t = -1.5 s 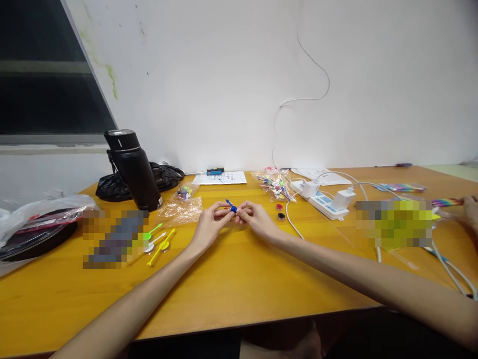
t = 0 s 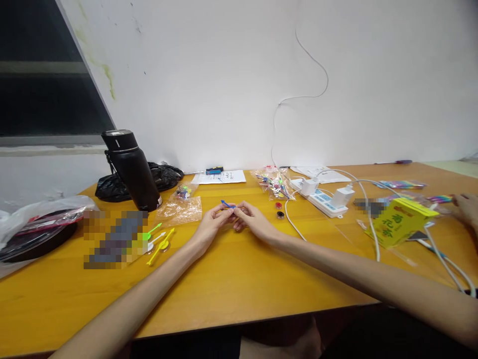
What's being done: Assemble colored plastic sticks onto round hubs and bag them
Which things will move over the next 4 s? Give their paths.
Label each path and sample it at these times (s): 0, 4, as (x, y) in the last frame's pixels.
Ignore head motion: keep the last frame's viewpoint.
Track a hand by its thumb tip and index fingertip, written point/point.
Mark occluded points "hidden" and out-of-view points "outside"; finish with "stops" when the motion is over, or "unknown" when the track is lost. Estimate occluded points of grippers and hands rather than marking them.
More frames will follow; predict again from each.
blue plastic stick with round hub: (229, 206) (177, 240)
black round hub: (280, 214) (242, 212)
left hand: (235, 210)/(237, 207) (194, 136)/(190, 127)
right hand: (232, 208)/(234, 213) (242, 216)/(239, 212)

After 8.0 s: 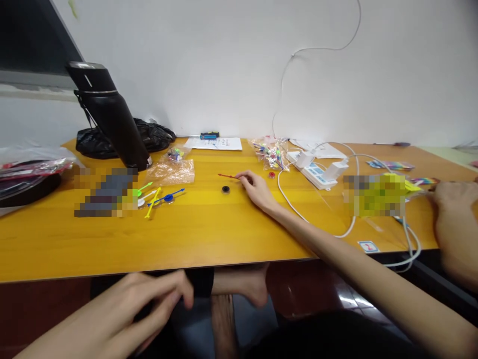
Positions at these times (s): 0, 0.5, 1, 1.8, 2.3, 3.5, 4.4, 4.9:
black plastic stick: (239, 177) (237, 175) (237, 170) (230, 179) (226, 179) (228, 176) (215, 165) (144, 194)
black round hub: (226, 188) (226, 188) (226, 189) (228, 180) (226, 180) (226, 177) (216, 165) (144, 194)
right hand: (241, 179)/(235, 179) (240, 172)/(237, 174) (237, 173)/(237, 173) (232, 181)/(232, 179) (229, 181)/(230, 180) (228, 180)/(230, 176) (231, 175)/(230, 179) (231, 176)/(229, 181)

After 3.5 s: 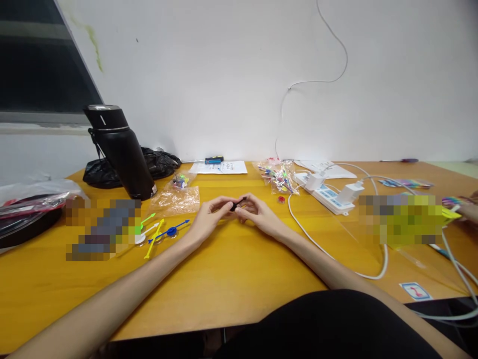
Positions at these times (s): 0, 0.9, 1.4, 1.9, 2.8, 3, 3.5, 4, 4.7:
black plastic stick: (235, 204) (222, 194) (145, 230) (139, 251) stops
black round hub: (234, 206) (223, 194) (145, 230) (137, 249) (145, 248) stops
red round hub: (281, 199) (281, 199) (281, 199) (281, 199) (279, 195) (268, 192) (238, 208) (229, 199) (229, 198)
left hand: (235, 204)/(239, 201) (222, 190)/(225, 192) (155, 233)/(144, 225) (148, 247)/(141, 244) (248, 215)/(248, 215) (248, 217)/(247, 210) (242, 209)/(240, 205) (232, 198)/(229, 195) (232, 197)/(228, 194)
right hand: (237, 210)/(238, 204) (239, 205)/(238, 208) (240, 206)/(237, 210) (239, 207)/(237, 209) (283, 199)/(278, 197) (266, 198)/(261, 195) (248, 205)/(243, 201) (240, 205)/(239, 204) (244, 200)/(244, 201)

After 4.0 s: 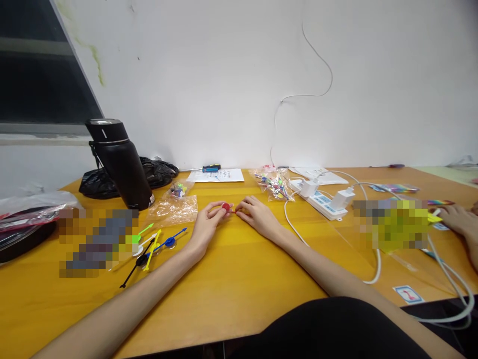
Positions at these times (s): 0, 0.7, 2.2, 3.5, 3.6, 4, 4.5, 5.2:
red plastic stick: (233, 211) (236, 206) (232, 208) (224, 205) (225, 207) (230, 202) (228, 208) (176, 242)
red round hub: (226, 207) (226, 207) (231, 208) (224, 203) (226, 205) (230, 202) (228, 206) (172, 252)
left hand: (229, 207)/(226, 203) (228, 206)/(225, 203) (236, 211)/(234, 205) (225, 201)/(226, 199) (229, 204)/(229, 202) (225, 201)/(229, 200) (227, 207)/(227, 203) (186, 244)/(175, 256)
right hand: (237, 213)/(235, 212) (241, 208)/(241, 208) (234, 211)/(238, 206) (231, 217)/(231, 222) (228, 222)/(229, 228) (230, 218)/(230, 223) (231, 225)/(231, 228) (232, 222)/(229, 226)

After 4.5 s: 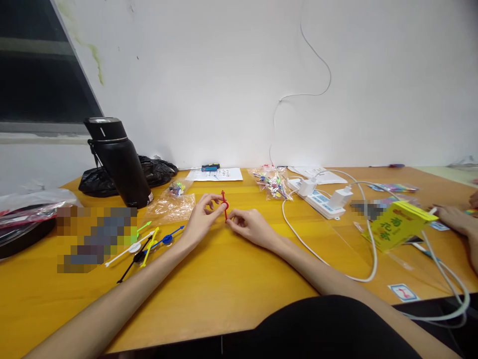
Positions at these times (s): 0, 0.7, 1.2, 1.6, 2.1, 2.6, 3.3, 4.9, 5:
red plastic stick: (225, 206) (172, 239) (159, 259) (160, 259) (160, 259) (160, 259) hidden (163, 256) (168, 251)
red round hub: (225, 204) (169, 248) (163, 255) (163, 256) (163, 256) (163, 256) hidden (168, 251) (171, 247)
clear plastic bag: (172, 207) (172, 207) (172, 207) (172, 207) (172, 207) (192, 196) (244, 206) hidden hidden
left hand: (224, 205)/(225, 202) (182, 241)/(171, 253) (178, 248)/(168, 259) (169, 229)/(165, 234) (186, 223)/(195, 193) (194, 206)/(199, 184) (242, 220)/(242, 191) (242, 226)/(237, 203) (242, 226)/(234, 202)
right hand: (228, 223)/(228, 226) (228, 220)/(226, 224) (230, 220)/(228, 224) (230, 221)/(228, 225) (233, 219)/(230, 223) (235, 211)/(231, 218) (245, 200)/(245, 201) (179, 239)/(175, 240) (179, 236)/(175, 237)

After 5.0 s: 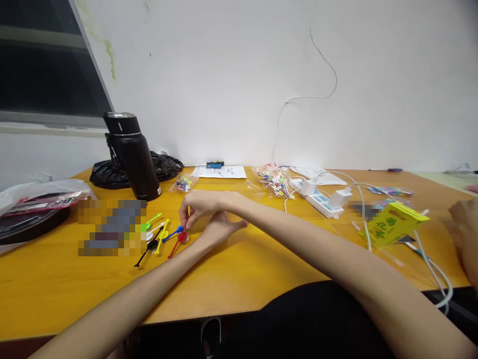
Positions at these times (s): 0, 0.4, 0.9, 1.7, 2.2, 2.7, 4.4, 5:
blue plastic stick with round hub: (179, 229) (180, 203) (227, 160) (250, 172) (230, 209) (224, 202) (231, 206) hidden
red plastic stick: (179, 240) (185, 212) (227, 170) (253, 181) (231, 212) (227, 206) (237, 204) hidden
red round hub: (182, 237) (187, 209) (230, 168) (255, 178) (231, 214) (226, 207) (236, 209) hidden
clear plastic bag: hidden (237, 210) (246, 201) (242, 196) (245, 204) (230, 195) (232, 201) hidden
yellow plastic stick with round hub: (163, 235) (163, 235) (163, 235) (163, 235) (163, 235) (163, 235) (165, 232) (179, 203)
white plastic stick with round hub: (149, 235) (149, 235) (149, 235) (149, 235) (149, 235) (149, 235) (152, 231) (169, 201)
left hand: (248, 221)/(240, 198) (246, 215)/(237, 198) (246, 214)/(237, 193) (243, 209)/(232, 191) (244, 213)/(236, 193) (237, 203)/(225, 188) (245, 216)/(234, 198) (241, 211)/(235, 200)
right hand: (189, 228)/(186, 228) (190, 200)/(185, 204) (238, 159)/(235, 158) (262, 168)/(255, 169) (251, 173)/(241, 177) (240, 187)/(239, 190) (167, 218)/(172, 224) (183, 187)/(183, 192)

